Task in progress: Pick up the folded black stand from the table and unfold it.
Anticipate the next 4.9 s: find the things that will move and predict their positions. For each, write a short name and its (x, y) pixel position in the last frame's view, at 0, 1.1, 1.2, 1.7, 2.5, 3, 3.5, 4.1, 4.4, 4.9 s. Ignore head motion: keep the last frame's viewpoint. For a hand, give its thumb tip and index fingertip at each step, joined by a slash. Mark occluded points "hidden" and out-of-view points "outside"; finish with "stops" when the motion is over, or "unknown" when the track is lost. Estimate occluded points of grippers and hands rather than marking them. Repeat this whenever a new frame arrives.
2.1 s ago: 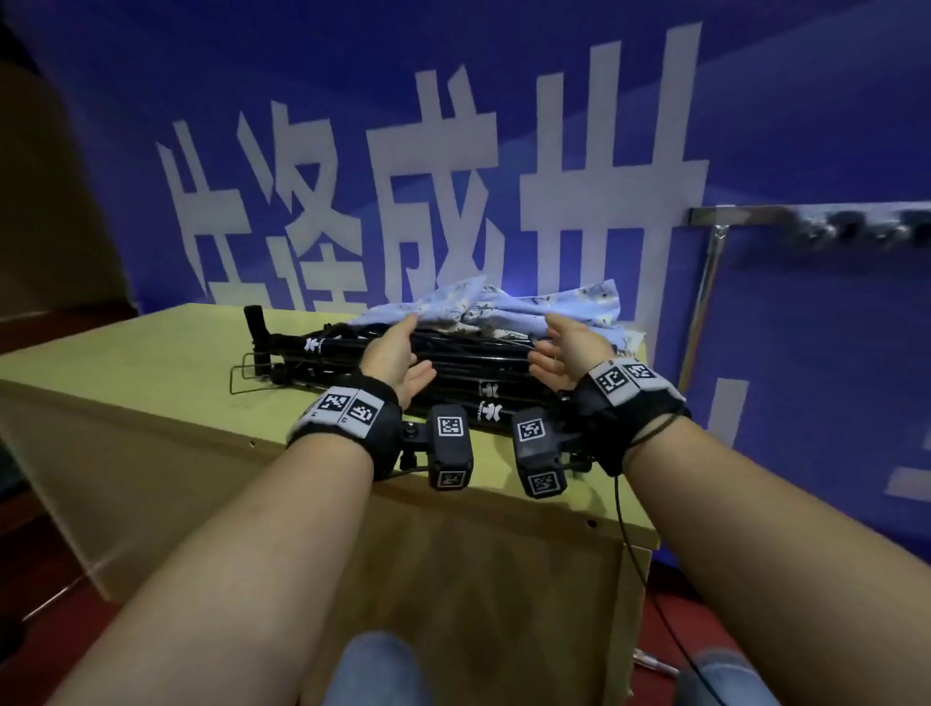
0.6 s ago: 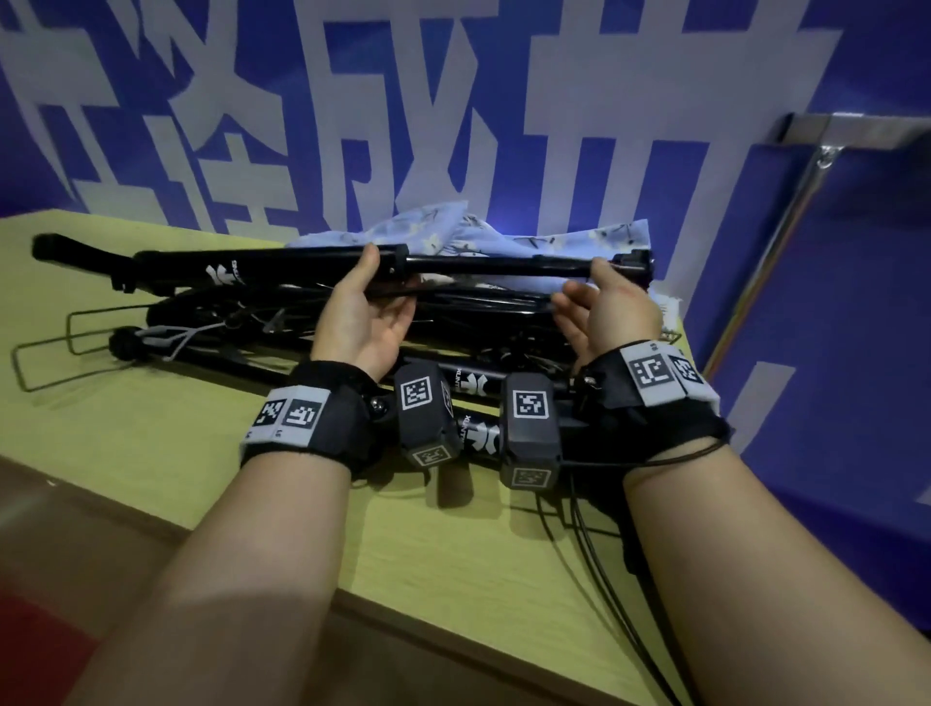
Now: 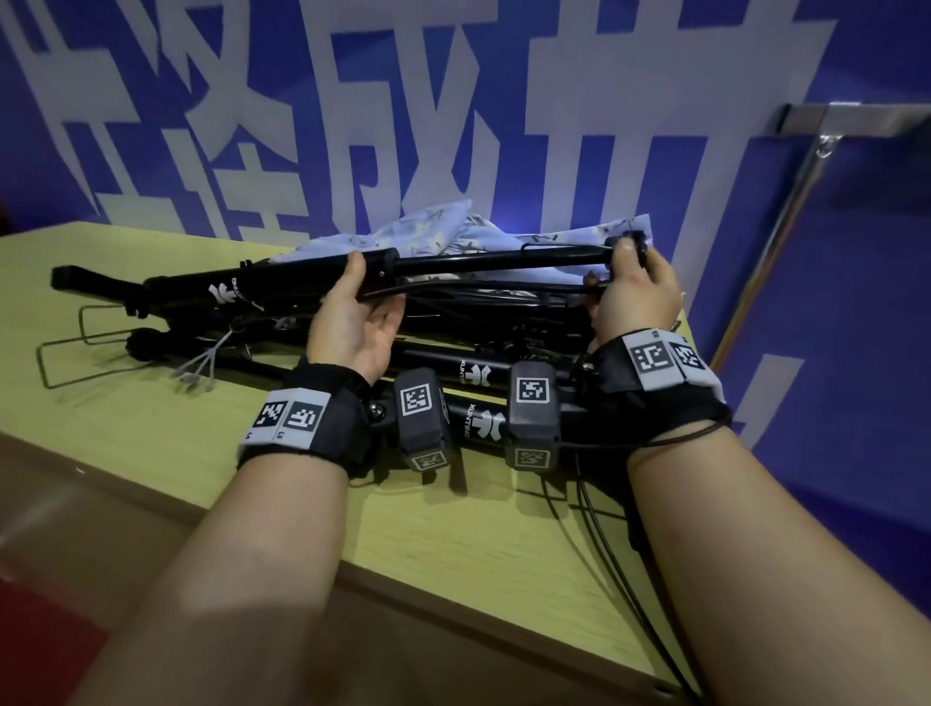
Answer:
black folding stand (pump-like tube with T-handle): (335, 277) (334, 268) (335, 269) (338, 261) (345, 271) (374, 271) (459, 253) (428, 246) (430, 245) (502, 263)
left hand: (360, 254)/(376, 259) (343, 255)/(356, 262) (342, 254)/(355, 262) (380, 251)/(386, 250) (433, 264)/(434, 262) (446, 261)/(456, 268) (378, 256)/(388, 260) (354, 257)/(354, 270) (353, 258)/(353, 270) (426, 251)/(435, 253)
right hand: (621, 239)/(616, 240) (635, 227)/(614, 254) (645, 227)/(609, 273) (630, 226)/(588, 253) (523, 251)/(504, 260) (505, 263)/(518, 262) (563, 245)/(618, 229) (479, 257)/(468, 296) (570, 205)/(613, 220) (547, 242)/(538, 241)

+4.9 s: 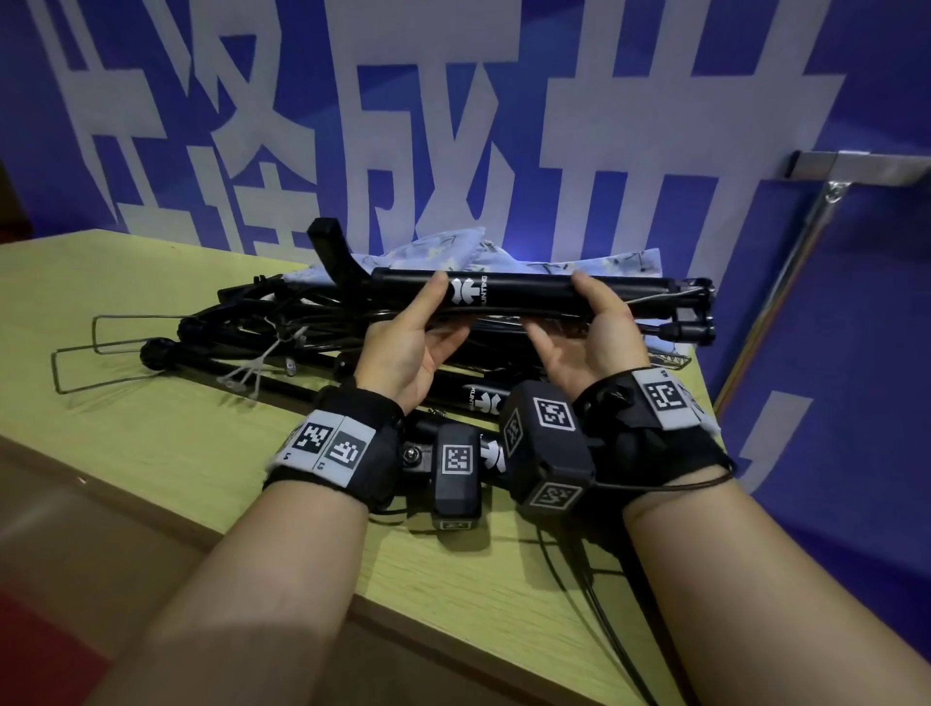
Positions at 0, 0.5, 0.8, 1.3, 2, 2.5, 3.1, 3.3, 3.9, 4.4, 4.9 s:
black folding stand (pump-like tube with T-handle): (516, 293) (565, 300) (562, 297) (608, 299) (618, 302) (614, 300) (605, 303) (605, 303) (625, 296) (634, 304) (594, 292)
left hand: (442, 277)/(450, 280) (423, 260)/(399, 271) (416, 261)/(416, 259) (448, 266)/(452, 262) (438, 281)/(443, 286) (430, 284)/(433, 288) (429, 275)/(424, 280) (421, 275)/(422, 285) (405, 287)/(425, 283) (408, 294)/(377, 269) (377, 248)/(391, 278)
right hand: (562, 274)/(552, 272) (606, 283)/(599, 294) (597, 263)/(591, 283) (552, 288)/(565, 297) (560, 289)/(584, 303) (559, 289)/(582, 301) (550, 290)/(569, 305) (545, 287)/(566, 301) (554, 281)/(574, 300) (587, 277)/(605, 316) (574, 290)/(570, 305)

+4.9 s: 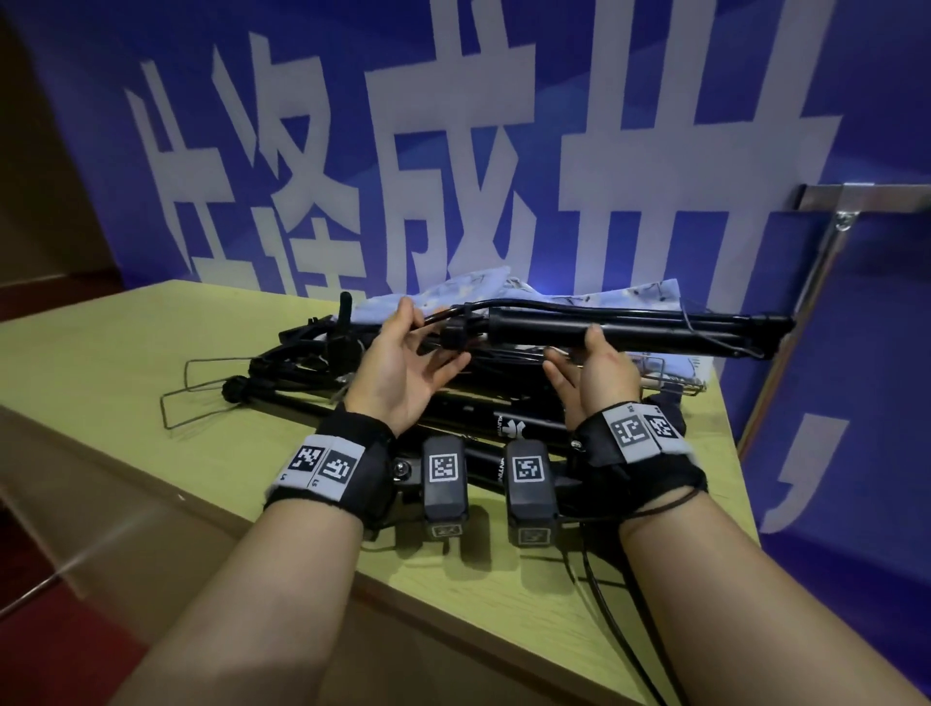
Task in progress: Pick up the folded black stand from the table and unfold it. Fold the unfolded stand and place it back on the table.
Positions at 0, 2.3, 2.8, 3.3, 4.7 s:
black folding stand (pump-like tube with T-handle): (604, 329) (318, 335) (307, 330) (301, 334) (331, 349)
left hand: (413, 300)/(426, 325) (411, 352)/(362, 320) (400, 337)/(353, 321) (394, 349)/(349, 333) (457, 353)/(420, 311)
right hand: (587, 327)/(586, 339) (514, 432)/(503, 424) (467, 421)/(484, 423) (464, 423)/(475, 433) (522, 351)/(516, 355)

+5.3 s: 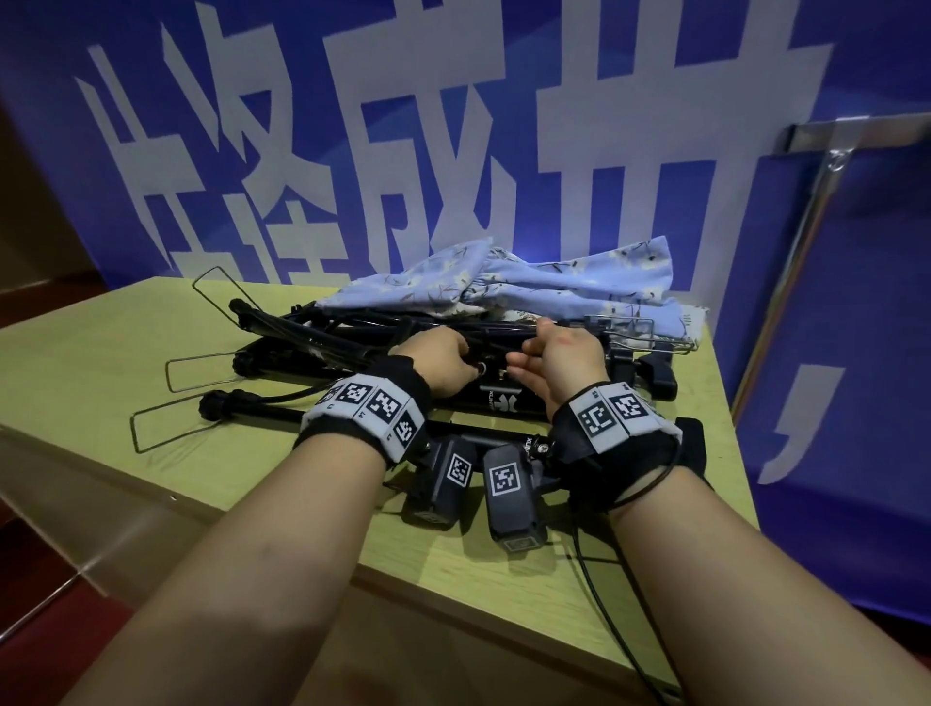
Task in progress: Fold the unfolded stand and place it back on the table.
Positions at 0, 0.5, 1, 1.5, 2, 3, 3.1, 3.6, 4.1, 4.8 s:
left hand: (479, 369)/(465, 357) (491, 321)/(493, 323) (467, 337)/(467, 332) (463, 335)/(477, 326) (472, 350)/(471, 325) (457, 343)/(455, 330) (458, 342)/(456, 329) (459, 341)/(457, 328) (451, 331)/(462, 324) (445, 326)/(462, 327)
right hand: (539, 323)/(528, 334) (549, 334)/(542, 323) (535, 338)/(530, 324) (528, 336)/(516, 327) (523, 329)/(515, 321) (502, 340)/(504, 346) (502, 339)/(504, 346) (500, 343)/(504, 348) (484, 349)/(484, 363) (480, 350)/(472, 368)

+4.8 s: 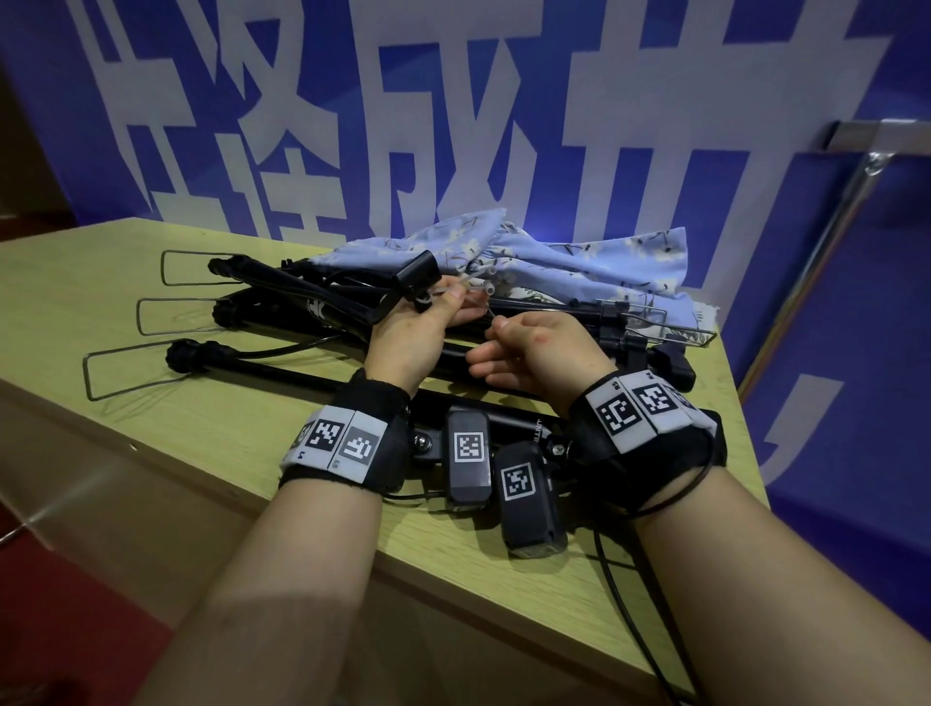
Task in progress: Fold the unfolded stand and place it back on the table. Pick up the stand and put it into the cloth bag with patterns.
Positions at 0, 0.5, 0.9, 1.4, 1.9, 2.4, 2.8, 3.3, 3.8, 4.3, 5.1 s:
black folding stand (pump-like tube with T-handle): (316, 294) (314, 294) (314, 293) (318, 292) (317, 293) (316, 287) (300, 286) (304, 283) (314, 287) (299, 248) (444, 25)
left hand: (457, 289)/(476, 290) (460, 294)/(481, 293) (465, 298)/(485, 300) (462, 290)/(481, 290) (466, 289)/(478, 285) (480, 308)/(490, 281) (454, 322)/(471, 280) (427, 342)/(394, 291) (452, 333)/(424, 279) (446, 230)/(413, 247) outside
right hand: (493, 317)/(484, 336) (492, 323)/(491, 338) (490, 331)/(497, 338) (482, 330)/(496, 298) (485, 324)/(487, 307) (499, 287)/(490, 278) (537, 274)/(529, 282) (504, 235)/(488, 233) (550, 202)/(538, 196) (573, 185)/(560, 181) (643, 187)/(634, 203)

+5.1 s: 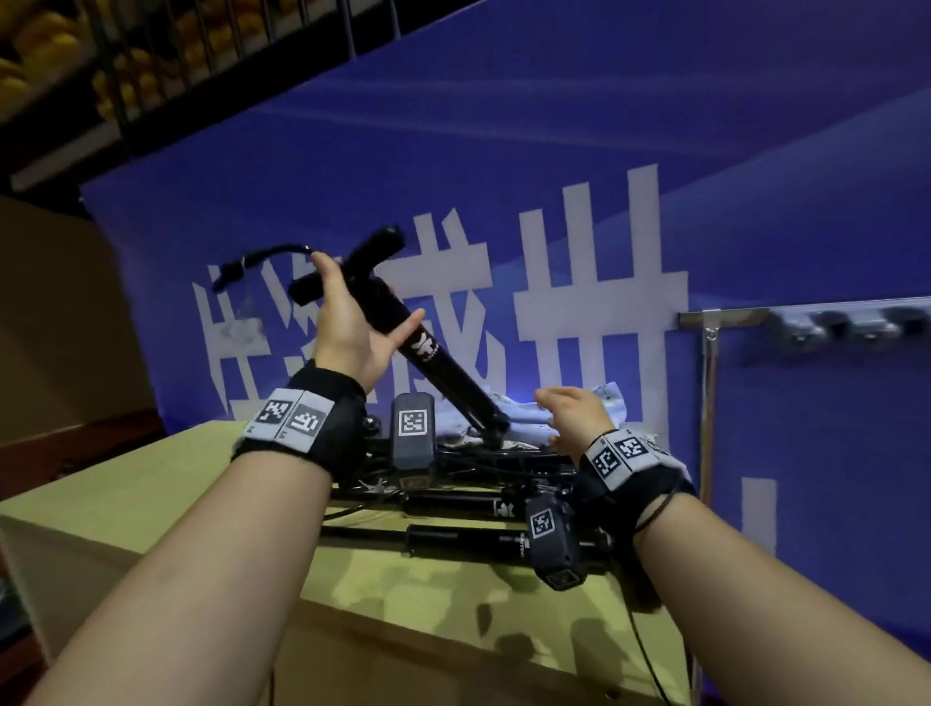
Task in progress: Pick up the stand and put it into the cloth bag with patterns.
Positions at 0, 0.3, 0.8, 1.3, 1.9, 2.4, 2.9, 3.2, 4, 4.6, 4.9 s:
black folding stand (pump-like tube with T-handle): (429, 357) (475, 364) (500, 389) (515, 382) (511, 385) (518, 385) (544, 376) (554, 377) (566, 361) (595, 379) (590, 392)
light blue patterned cloth bag: (458, 419) (458, 419) (458, 419) (458, 419) (458, 419) (458, 419) (459, 407) (448, 411) (427, 396) (473, 373) (462, 445)
left hand: (321, 256)/(370, 267) (331, 281)/(391, 281) (371, 345)/(432, 345) (445, 352)/(461, 356) (452, 368)/(462, 371) (462, 374)/(476, 378) (474, 388)/(470, 399) (477, 415)/(473, 425) (412, 361)/(409, 348) (415, 317)/(429, 313) (377, 374)/(390, 376)
right hand: (533, 396)/(538, 398) (577, 400)/(588, 427) (597, 399)/(584, 417) (609, 389)/(606, 386) (595, 381)/(594, 384) (588, 357)/(575, 371) (590, 369)/(582, 374) (596, 368)/(587, 376) (617, 352)/(596, 365) (651, 367)/(631, 380) (636, 377)/(616, 384)

